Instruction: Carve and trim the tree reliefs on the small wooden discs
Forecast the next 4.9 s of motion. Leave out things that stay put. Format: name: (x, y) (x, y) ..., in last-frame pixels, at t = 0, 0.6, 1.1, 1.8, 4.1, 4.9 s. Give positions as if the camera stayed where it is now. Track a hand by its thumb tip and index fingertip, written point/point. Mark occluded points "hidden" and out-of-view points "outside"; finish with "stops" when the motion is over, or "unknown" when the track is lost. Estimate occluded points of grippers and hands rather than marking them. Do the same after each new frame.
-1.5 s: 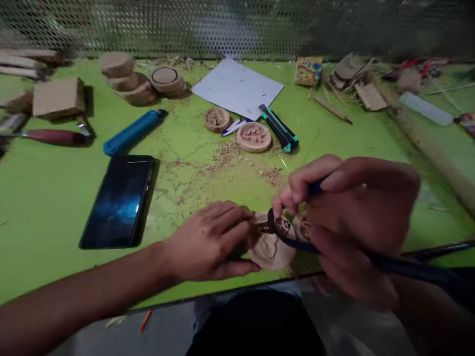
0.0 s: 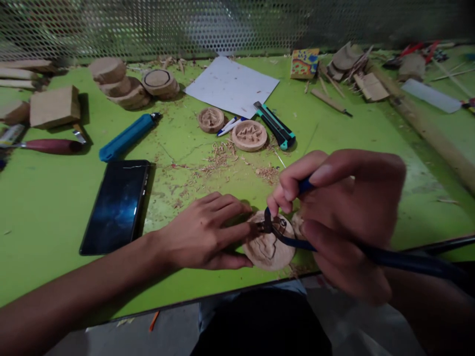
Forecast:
blue-handled nippers: (289, 229) (287, 229) (290, 223) (291, 193) hidden hidden
large carved wooden disc: (269, 242) (268, 242) (269, 242) (267, 238) (244, 235) (243, 234)
left hand: (254, 269)/(253, 232) (253, 266)/(261, 227) (253, 265)/(257, 228) (257, 274)/(267, 253) stops

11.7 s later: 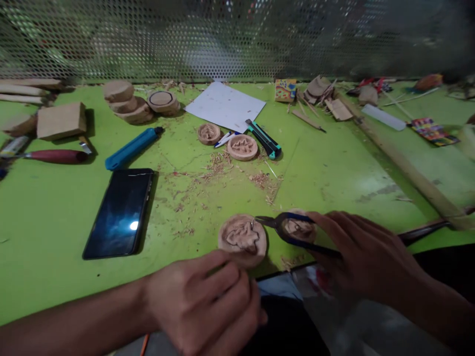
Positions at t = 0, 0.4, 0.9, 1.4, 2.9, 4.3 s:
blue-handled nippers: (293, 228) (288, 217) (281, 218) (279, 216) (306, 236) (284, 199)
large carved wooden disc: (243, 239) (243, 237) (242, 236) (242, 235) (251, 234) (238, 203)
left hand: (262, 302)/(256, 294) (252, 281)/(269, 258) (244, 267)/(266, 247) (246, 265)/(266, 245) (260, 266)/(240, 183) (251, 208)/(237, 162)
right hand: (312, 243)/(304, 213) (297, 233)/(294, 212) (296, 233)/(288, 209) (295, 230)/(283, 203) (319, 262)/(320, 222) (295, 217)/(299, 176)

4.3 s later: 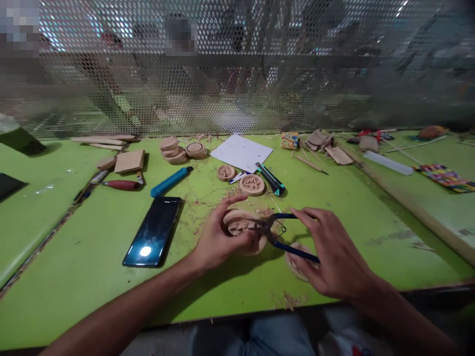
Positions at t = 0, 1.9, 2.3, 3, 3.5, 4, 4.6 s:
right hand: (294, 249)/(294, 212) (293, 242)/(289, 218) (293, 241)/(288, 219) (293, 237)/(291, 224) unknown

